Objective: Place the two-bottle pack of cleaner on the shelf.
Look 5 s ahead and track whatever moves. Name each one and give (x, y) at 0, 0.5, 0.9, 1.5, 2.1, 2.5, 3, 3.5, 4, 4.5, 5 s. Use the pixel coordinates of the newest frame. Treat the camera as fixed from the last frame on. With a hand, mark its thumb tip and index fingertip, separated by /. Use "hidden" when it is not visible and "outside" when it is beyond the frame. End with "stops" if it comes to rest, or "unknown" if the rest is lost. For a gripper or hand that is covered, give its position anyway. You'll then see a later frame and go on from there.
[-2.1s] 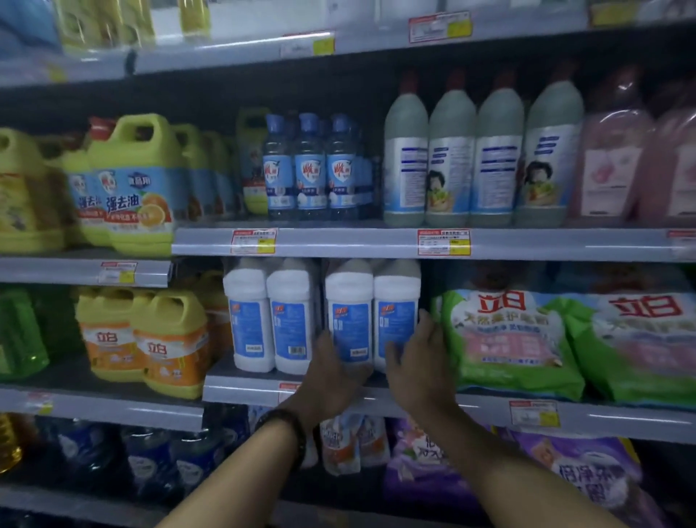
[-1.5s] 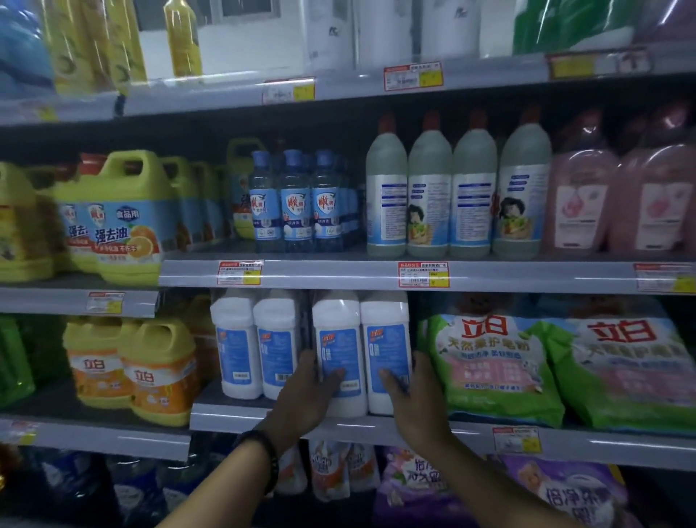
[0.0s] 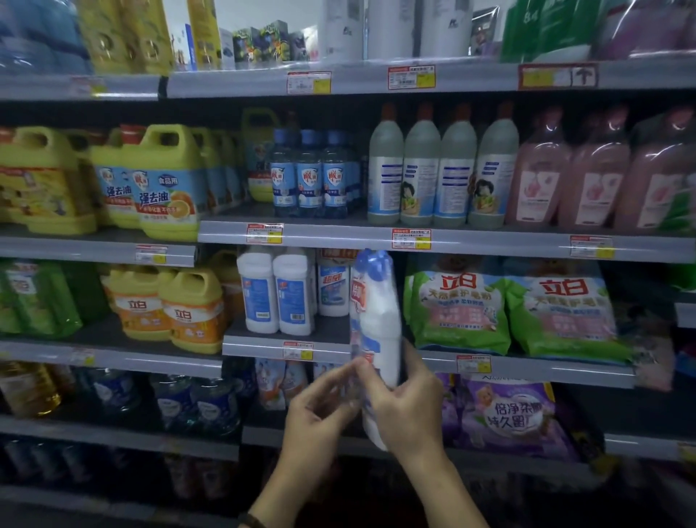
two-bottle pack of cleaner: (375, 343) (363, 347) (359, 320) (354, 294) (352, 290) stops
two-bottle pack of cleaner: (276, 290) (276, 290) (276, 290) (276, 290) (276, 290) (276, 290) (276, 293) (269, 289) (259, 316) (270, 337) (284, 337)
left hand: (362, 402)/(357, 362) (351, 368)/(345, 356) (345, 340)/(342, 325) (339, 306)/(330, 292) (356, 331)/(324, 304) (347, 330)/(326, 300) (272, 308)/(249, 302) (262, 289)/(255, 278) (251, 315)/(245, 298) (264, 344)/(256, 332) (258, 350)/(262, 341)
right hand: (358, 359)/(373, 343) (384, 347)/(385, 347) (374, 341)/(377, 322) (367, 307)/(378, 291) (367, 309)/(378, 292) (364, 306)/(376, 289) (320, 306)/(326, 297) (278, 302)/(288, 281) (273, 320)/(281, 296) (242, 376)/(302, 313) (290, 356)/(301, 340)

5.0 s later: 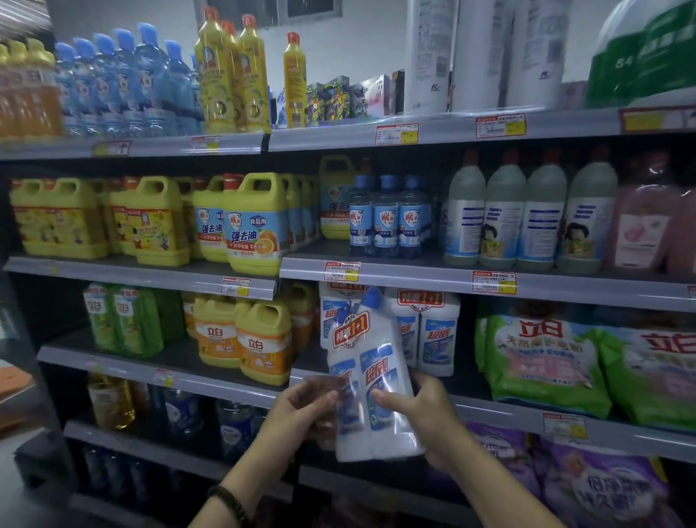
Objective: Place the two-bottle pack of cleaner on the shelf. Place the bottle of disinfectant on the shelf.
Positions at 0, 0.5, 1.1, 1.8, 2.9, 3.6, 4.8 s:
two-bottle pack of cleaner: (368, 379) (349, 359) (342, 326) (344, 320) stops
left hand: (341, 391)/(341, 380) (336, 376)/(321, 353) (329, 327)/(328, 319) (329, 333)/(324, 312) (334, 340)/(326, 319) (419, 317)/(420, 311) (462, 243)/(453, 227)
right hand: (372, 400)/(380, 383) (361, 373)/(365, 362) (358, 334)/(366, 321) (347, 361)/(365, 331) (410, 359)/(458, 331) (456, 309)/(460, 292) (474, 261)/(477, 247)

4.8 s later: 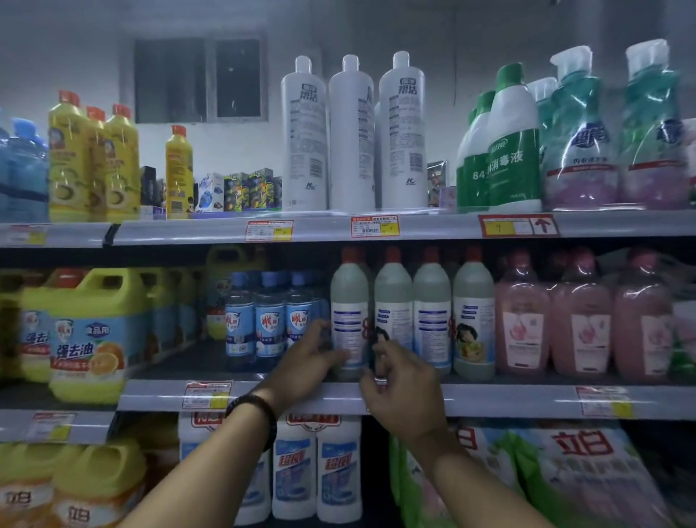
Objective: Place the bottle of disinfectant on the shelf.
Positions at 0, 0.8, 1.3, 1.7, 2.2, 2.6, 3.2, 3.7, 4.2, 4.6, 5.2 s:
left hand: (352, 349)/(344, 329) (373, 357)/(346, 327) (372, 353)/(341, 322) (373, 354)/(344, 322) (370, 353)/(344, 322) (367, 352)/(338, 312) (374, 354)/(338, 312) (376, 356)/(339, 314) (386, 340)/(349, 302) (409, 373)/(414, 349) (409, 390)/(428, 361)
right hand: (366, 371)/(370, 352) (362, 377)/(365, 356) (364, 372)/(375, 363) (382, 284)/(412, 269) (384, 275)/(403, 270) (380, 273)/(404, 269) (376, 275)/(402, 261) (382, 273)/(405, 257) (421, 269)/(436, 254) (419, 277)/(442, 280) (421, 280)/(434, 283)

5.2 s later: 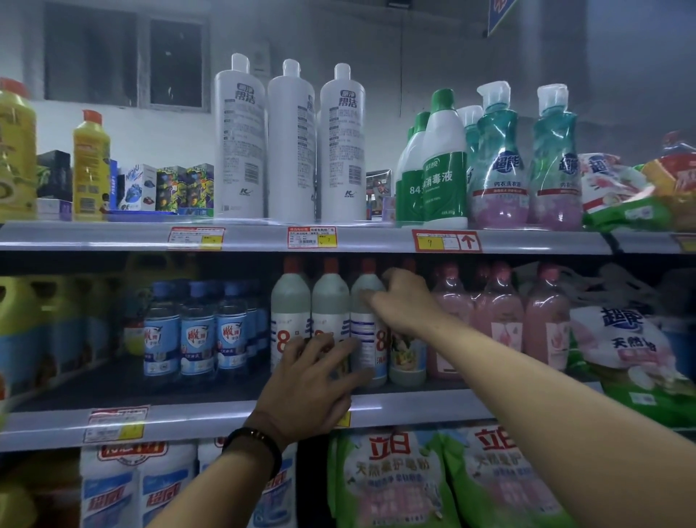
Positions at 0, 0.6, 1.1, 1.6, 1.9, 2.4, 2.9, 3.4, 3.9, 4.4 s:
red-capped 84 disinfectant bottle: (407, 348) (407, 348) (407, 348) (408, 325) (409, 325) (411, 326) (409, 326) (407, 325) (407, 319) (407, 319)
left hand: (345, 402)/(364, 372) (344, 404)/(366, 373) (344, 404)/(365, 375) (348, 400)/(372, 382) (363, 399)/(386, 382) (383, 418)/(397, 389) (382, 416)/(396, 389) (382, 418)/(392, 394) (415, 420)/(408, 403) (403, 358)/(403, 353)
right hand: (358, 291)/(371, 293) (361, 300)/(379, 287) (364, 300)/(380, 282) (391, 292)/(422, 288) (397, 292)/(412, 289) (399, 302)/(413, 300) (397, 333)/(398, 322) (403, 334)/(406, 322) (428, 399)/(428, 380) (424, 365)/(413, 343)

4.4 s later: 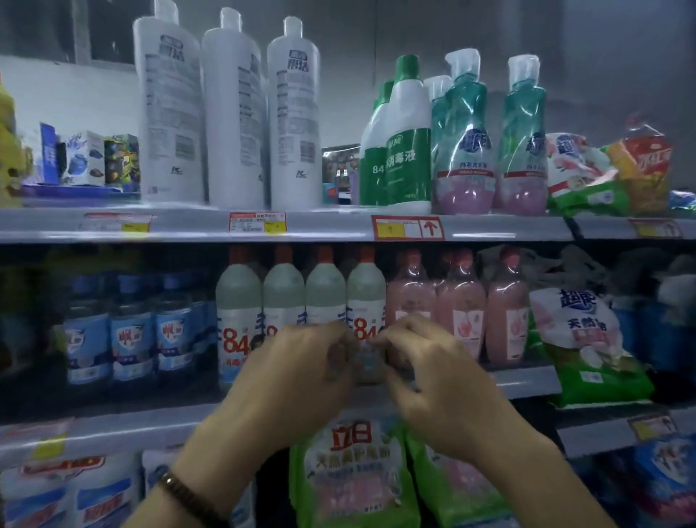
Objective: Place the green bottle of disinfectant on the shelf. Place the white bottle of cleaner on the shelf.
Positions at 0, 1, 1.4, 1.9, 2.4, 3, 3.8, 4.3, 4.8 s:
green and white disinfectant bottle: (409, 136) (410, 125) (409, 123) (400, 133) (406, 125) (394, 83) stops
left hand: (356, 356)/(357, 350) (411, 174)/(396, 152) (413, 183)/(409, 154) (399, 188)/(381, 167) (403, 178)/(387, 159) (345, 126)/(350, 122) (286, 76)/(264, 37) (286, 101)/(260, 56) (292, 100)/(263, 62)
right hand: (378, 363)/(369, 339) (418, 140)/(435, 130) (412, 148)/(428, 137) (416, 168)/(424, 150) (413, 168)/(425, 148) (352, 83)/(360, 73) (277, 25)/(294, 48) (270, 31)/(287, 41) (276, 35)/(286, 38)

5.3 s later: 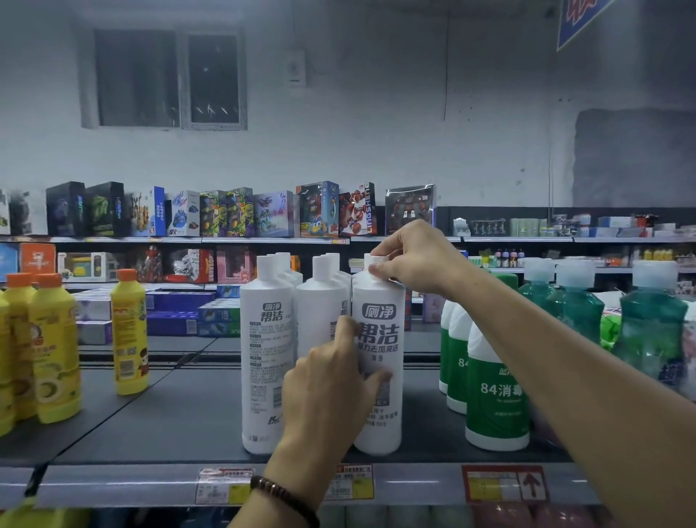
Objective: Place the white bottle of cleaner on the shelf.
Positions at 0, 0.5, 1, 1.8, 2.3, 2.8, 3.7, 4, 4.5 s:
tall white cleaner bottle: (321, 327) (321, 327) (322, 352) (323, 357) stops
left hand: (398, 363)/(363, 329) (397, 367)/(366, 331) (343, 338)/(317, 310) (322, 353)/(293, 287) (327, 353)/(295, 289) (303, 337)/(279, 319) (275, 354)/(252, 320) (281, 360)/(257, 330) (285, 368)/(257, 325)
right hand: (370, 265)/(374, 260) (371, 265)/(372, 257) (315, 250)/(340, 257) (313, 260)/(315, 258) (315, 263)/(317, 259) (283, 253)/(280, 232) (256, 259)/(250, 256) (250, 261)/(265, 263) (248, 261)/(255, 261)

